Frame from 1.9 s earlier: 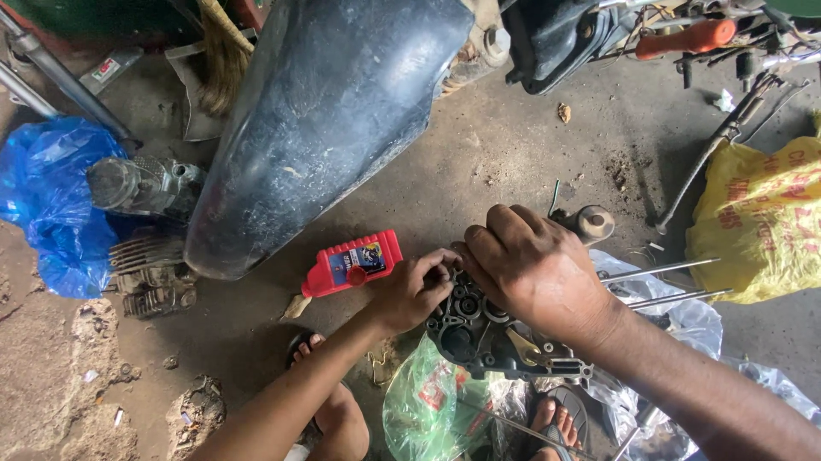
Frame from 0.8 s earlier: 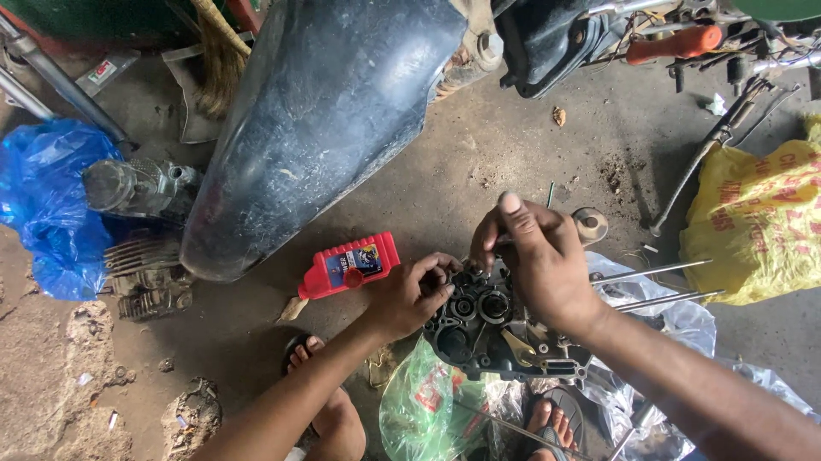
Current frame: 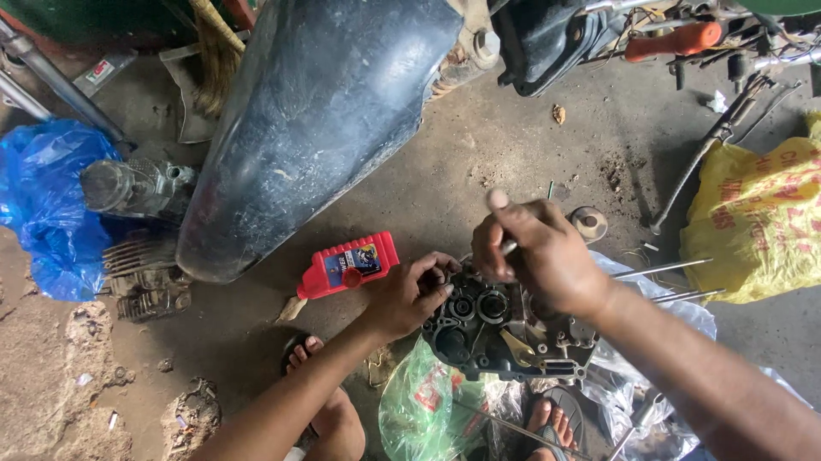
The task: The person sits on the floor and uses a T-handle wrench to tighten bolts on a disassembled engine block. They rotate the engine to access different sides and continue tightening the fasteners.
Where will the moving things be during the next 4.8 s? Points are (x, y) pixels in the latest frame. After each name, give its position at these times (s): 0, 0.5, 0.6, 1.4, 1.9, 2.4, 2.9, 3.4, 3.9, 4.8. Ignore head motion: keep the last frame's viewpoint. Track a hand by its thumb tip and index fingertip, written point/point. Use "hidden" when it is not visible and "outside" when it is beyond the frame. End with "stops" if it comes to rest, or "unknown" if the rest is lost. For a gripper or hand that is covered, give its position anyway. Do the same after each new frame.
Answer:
L-shaped metal socket wrench: (508, 246) (515, 245) (514, 248) (521, 240) (511, 224) (512, 234) (509, 229) (520, 233) (521, 247) (508, 240)
left hand: (449, 289)/(455, 272) (447, 270)/(449, 250) (433, 253)/(435, 225) (559, 231)/(537, 261) (530, 192)/(521, 195) (524, 255)/(532, 246) (529, 248)/(526, 221) (543, 236)/(532, 251) (553, 229)/(523, 268) (531, 215)/(517, 237)
right hand: (497, 195)/(502, 255) (485, 233)/(480, 250) (470, 239)/(483, 279) (517, 305)/(501, 308) (511, 314)/(510, 309) (502, 307)/(489, 302) (500, 316)/(490, 303) (521, 314)/(509, 316) (510, 312)/(501, 309) (519, 324)/(510, 306)

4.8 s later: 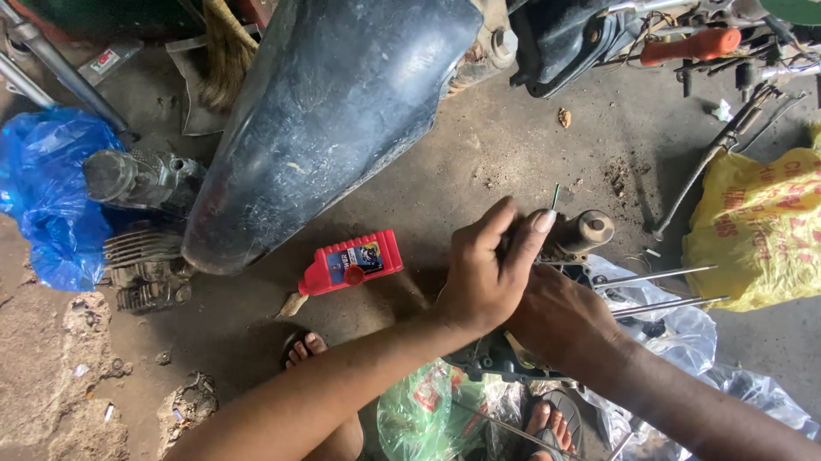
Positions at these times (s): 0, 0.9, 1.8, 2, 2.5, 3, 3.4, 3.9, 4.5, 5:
L-shaped metal socket wrench: (516, 243) (529, 264) (511, 267) (524, 271) (524, 268) (506, 270) (498, 268) (505, 265) (496, 275) (508, 252)
left hand: (544, 219)/(528, 241) (550, 211)/(539, 243) (537, 296)/(502, 258) (514, 274)/(499, 273) (491, 277)/(487, 267) (470, 274)/(483, 264) (490, 279)/(485, 261) (491, 330)/(509, 300) (495, 326)/(475, 307) (482, 274)/(490, 263)
right hand: (523, 327)/(515, 309) (513, 320)/(498, 317) (511, 303)/(520, 258) (513, 272)/(495, 247) (499, 268)/(500, 251) (476, 285)/(493, 250) (488, 258)/(486, 247) (503, 242)/(507, 244) (498, 257)/(482, 268) (510, 209)/(496, 251)

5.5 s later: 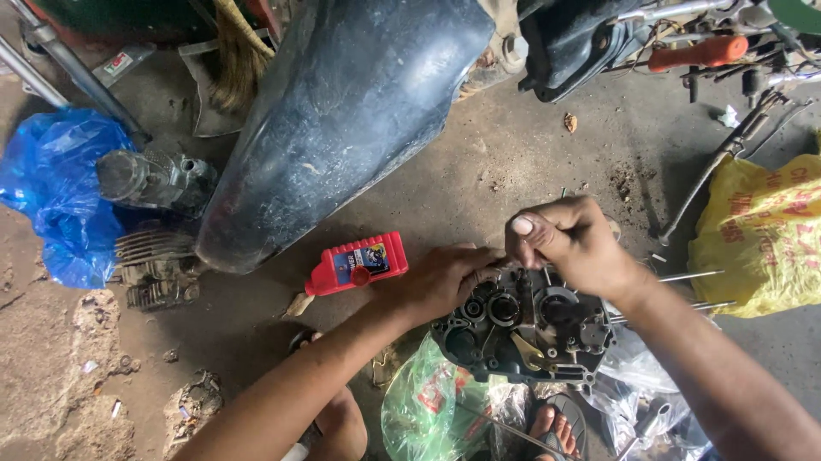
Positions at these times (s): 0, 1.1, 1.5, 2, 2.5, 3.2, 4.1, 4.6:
L-shaped metal socket wrench: (529, 254) (512, 262) (515, 255) (527, 246) (515, 244) (510, 266) (504, 258) (536, 272)
left hand: (495, 275)/(504, 257) (521, 329)/(497, 300) (530, 325)/(495, 306) (469, 288)/(444, 284) (471, 280)/(449, 278) (504, 295)/(503, 268) (496, 272)/(498, 255) (490, 292)/(493, 273)
right hand: (519, 224)/(531, 261) (510, 220)/(501, 242) (501, 224)/(516, 263) (488, 250)/(491, 269) (522, 189)/(511, 220) (494, 279)/(527, 254) (499, 240)/(503, 247) (511, 323)/(494, 321)

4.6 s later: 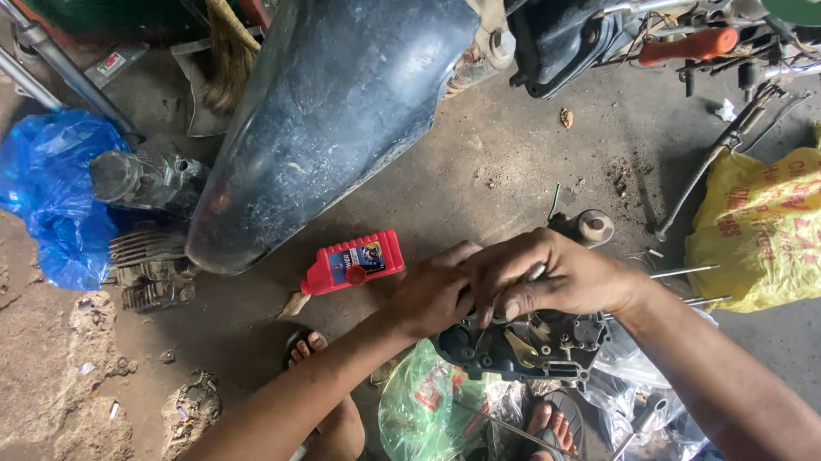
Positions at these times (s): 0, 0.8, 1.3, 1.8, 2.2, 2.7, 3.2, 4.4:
L-shaped metal socket wrench: (529, 273) (516, 267) (490, 258) (530, 251) (489, 246) (507, 258) (514, 265) (510, 265)
left hand: (486, 293)/(489, 273) (566, 266)/(563, 262) (532, 296)/(544, 274) (567, 251)/(556, 241) (540, 266)/(516, 277) (559, 269)/(566, 239) (607, 278)/(567, 278) (565, 280)/(572, 248)
right hand: (503, 324)/(487, 322) (518, 288)/(508, 283) (502, 278)/(498, 273) (508, 293)/(499, 281) (499, 284)/(501, 276) (494, 290)/(493, 293) (498, 284)/(496, 284) (500, 293)/(494, 288)

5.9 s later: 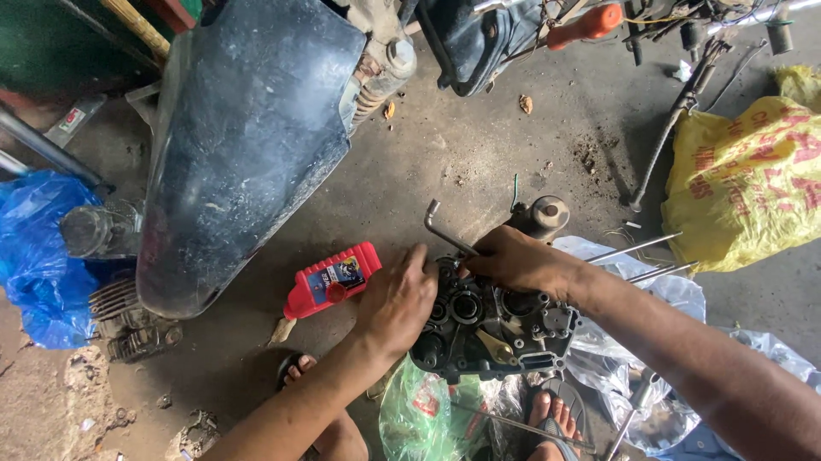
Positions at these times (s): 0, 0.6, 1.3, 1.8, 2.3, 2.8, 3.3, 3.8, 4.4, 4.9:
L-shaped metal socket wrench: (445, 234) (442, 237) (580, 156) outside outside outside outside hidden hidden hidden
T-handle wrench: hidden hidden hidden hidden outside outside outside (795, 458) (493, 241) (449, 245)
left hand: (426, 270)/(423, 265) (424, 284)/(423, 284) (435, 285)/(435, 270) (429, 299)/(434, 278) (332, 242)/(332, 231) (342, 223)/(347, 204) (374, 282)/(392, 259) (387, 269)/(398, 249) (421, 245)/(426, 227) (442, 256)/(446, 248)
right hand: (465, 265)/(462, 274) (464, 270)/(459, 274) (573, 209)/(553, 216) (650, 433)/(654, 435) outside outside outside outside (499, 258)/(491, 251) (459, 258)/(455, 246)

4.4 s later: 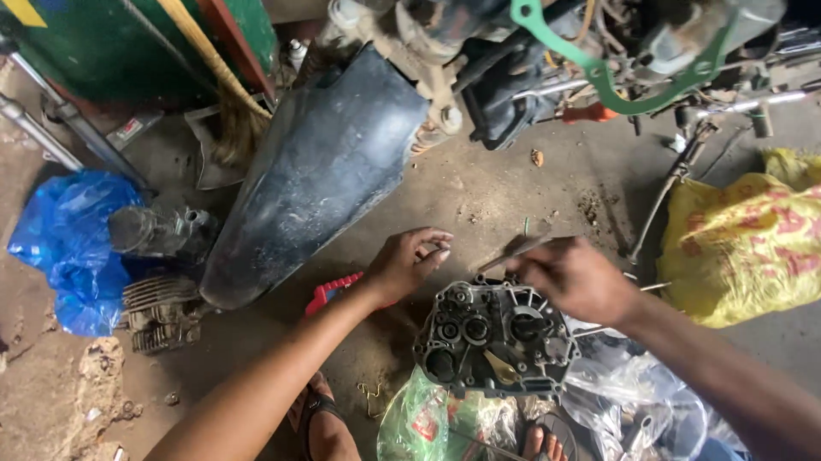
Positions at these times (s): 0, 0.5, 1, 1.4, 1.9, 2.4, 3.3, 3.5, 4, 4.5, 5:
T-handle wrench: (516, 254) (471, 255) (484, 245) (480, 243) (458, 251) (479, 262) (468, 263) (476, 263) (478, 272) (447, 276) (451, 276)
left hand: (444, 253)/(449, 237) (464, 265)/(466, 258) (482, 242)/(489, 245) (477, 236)/(480, 248) (462, 255)/(472, 232) (459, 240)/(473, 263) (443, 248)/(460, 252) (448, 248)/(461, 244) (457, 266)/(461, 247) (430, 270)/(449, 256) (430, 272)/(447, 260)
right hand: (522, 270)/(513, 263) (481, 268)/(478, 256) (474, 254)/(482, 253) (471, 252)/(482, 244) (470, 266)/(463, 265) (497, 268)/(507, 265) (495, 281)/(495, 258) (501, 270)/(495, 257) (507, 273)/(492, 265) (479, 266)/(475, 255) (484, 257)/(481, 243)

